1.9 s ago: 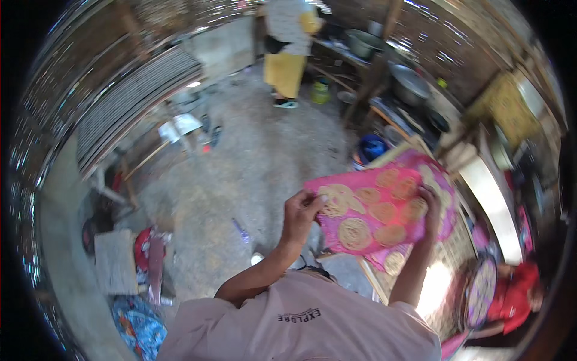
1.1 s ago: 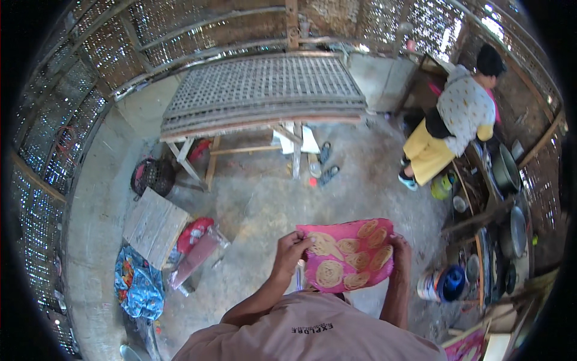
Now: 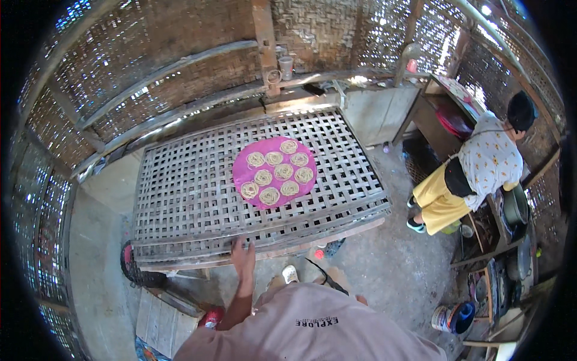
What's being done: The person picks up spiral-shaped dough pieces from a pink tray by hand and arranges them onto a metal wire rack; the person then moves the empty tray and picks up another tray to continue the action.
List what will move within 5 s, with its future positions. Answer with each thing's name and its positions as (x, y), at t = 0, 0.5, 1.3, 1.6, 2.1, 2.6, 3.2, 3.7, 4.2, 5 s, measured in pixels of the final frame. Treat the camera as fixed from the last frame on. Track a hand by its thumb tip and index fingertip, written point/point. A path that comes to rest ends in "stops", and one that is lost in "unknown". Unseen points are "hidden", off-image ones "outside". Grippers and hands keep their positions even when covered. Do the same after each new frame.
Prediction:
left hand: (252, 245)/(243, 236) (248, 205)/(236, 195) (245, 205)/(236, 191) stops
right hand: (349, 298)/(352, 300) (337, 208)/(347, 197) (318, 195)/(328, 183) stops

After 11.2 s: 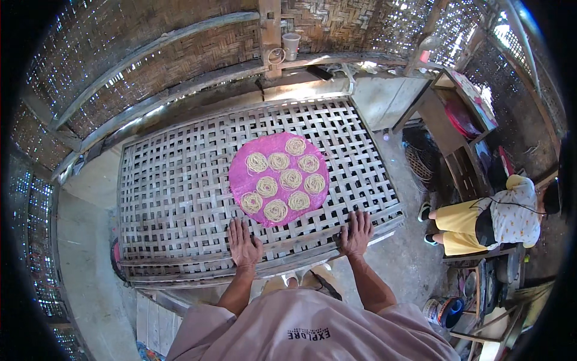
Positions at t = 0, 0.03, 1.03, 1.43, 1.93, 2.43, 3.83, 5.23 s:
spiral dough piece: (252, 202) (252, 202) (252, 202) (252, 202) (253, 195) (242, 199) (368, 148) (360, 87)
spiral dough piece: (296, 146) (296, 146) (296, 146) (296, 146) (296, 146) (296, 146) (296, 146) (340, 114)
left hand: (252, 239)/(242, 222) (252, 240)/(242, 222) (253, 239)/(242, 222) (258, 240)/(249, 227) (269, 203)/(260, 198) (243, 197)/(239, 198) (309, 142)/(297, 135) (306, 133)/(294, 127)
right hand: (343, 228)/(353, 213) (343, 228)/(353, 213) (343, 229)/(353, 215) (350, 230)/(359, 214) (355, 228)/(365, 213) unknown

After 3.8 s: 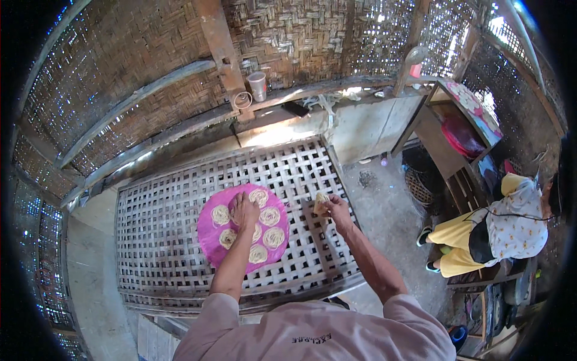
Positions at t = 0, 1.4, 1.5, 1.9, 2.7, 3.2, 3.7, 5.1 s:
spiral dough piece: (320, 204) (319, 131) stops
spiral dough piece: (258, 197) (302, 161) (307, 147) (309, 136) stops
spiral dough piece: (221, 215) (221, 215) (221, 215) (228, 212) (225, 187) (280, 182) (294, 146) (293, 140)
spiral dough piece: (245, 211) (245, 211) (245, 211) (245, 211) (245, 211) (245, 211) (245, 211) (260, 208)
left hand: (254, 202)/(244, 195) (249, 195)/(237, 189) (231, 199)/(219, 197) (230, 210)/(221, 208) (210, 178)/(204, 178) (283, 181)/(283, 173) (250, 203)/(244, 195) (265, 211)/(260, 207)
right hand: (322, 202)/(321, 199) (303, 157)/(298, 156) (310, 142)/(306, 139) (312, 133)/(313, 126) (279, 211)/(272, 199) (284, 169)/(275, 176) (292, 141)/(292, 138) (280, 195)/(274, 187)

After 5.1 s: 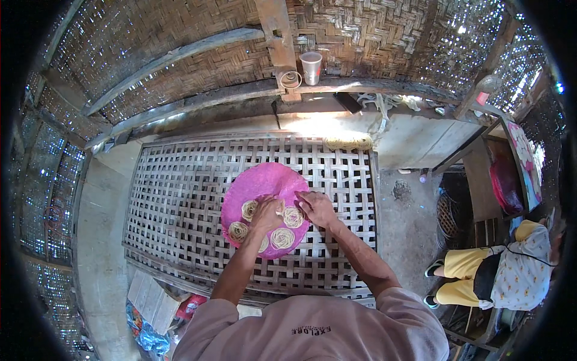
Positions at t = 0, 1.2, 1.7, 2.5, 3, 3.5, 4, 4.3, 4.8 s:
spiral dough piece: (278, 207) (350, 166) (366, 151) (365, 156) stops
spiral dough piece: (293, 217) (293, 217) (293, 217) (298, 233) (336, 174) (347, 153) stops
spiral dough piece: (269, 218) (269, 218) (269, 218) (269, 218) (269, 218) (270, 221) (264, 249) (298, 221) (329, 154)
left hand: (280, 216)/(276, 210) (292, 217)/(292, 205) (291, 220)/(289, 205) (292, 235)/(293, 229) (266, 222)/(265, 208) (263, 225)/(263, 217) (262, 244)/(263, 239) (291, 236)/(295, 226) (279, 252)/(282, 242)
right hand: (301, 205)/(298, 193) (348, 168)/(348, 162) (364, 158)/(372, 149) (313, 214)/(313, 214) (339, 175)/(336, 168) (347, 155)/(351, 149) (299, 224)/(299, 214) (303, 203)/(296, 212) (331, 155)/(332, 149)

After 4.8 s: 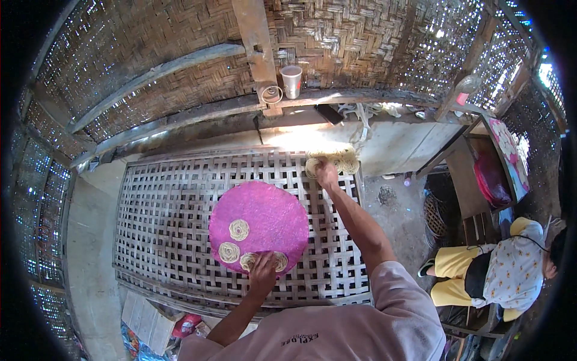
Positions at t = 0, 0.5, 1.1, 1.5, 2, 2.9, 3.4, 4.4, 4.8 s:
spiral dough piece: (278, 262) (280, 264) (297, 244) (343, 188) (351, 177) (353, 183) stops
spiral dough piece: (229, 253) (229, 253) (229, 253) hidden hidden (235, 210) (324, 196) (339, 183) (339, 183)
spiral dough piece: (249, 262) (249, 262) (249, 262) (249, 262) (249, 262) (249, 262) (248, 270) (247, 286) (265, 259)
left hand: (272, 267)/(274, 258) (274, 267)/(274, 261) (300, 269)/(303, 262) (238, 233)/(224, 225) (241, 235)/(236, 229) (238, 213)/(231, 206) (261, 261)/(264, 249) (245, 288)/(242, 282) (264, 271)/(261, 263)
right hand: (316, 168)/(317, 162) (295, 236)/(293, 227) (306, 230)/(294, 237) (344, 188)/(343, 183) (336, 193)/(338, 183) (278, 256)/(280, 241) (325, 197)/(324, 196) (295, 253)/(294, 240) (281, 247)/(279, 246)

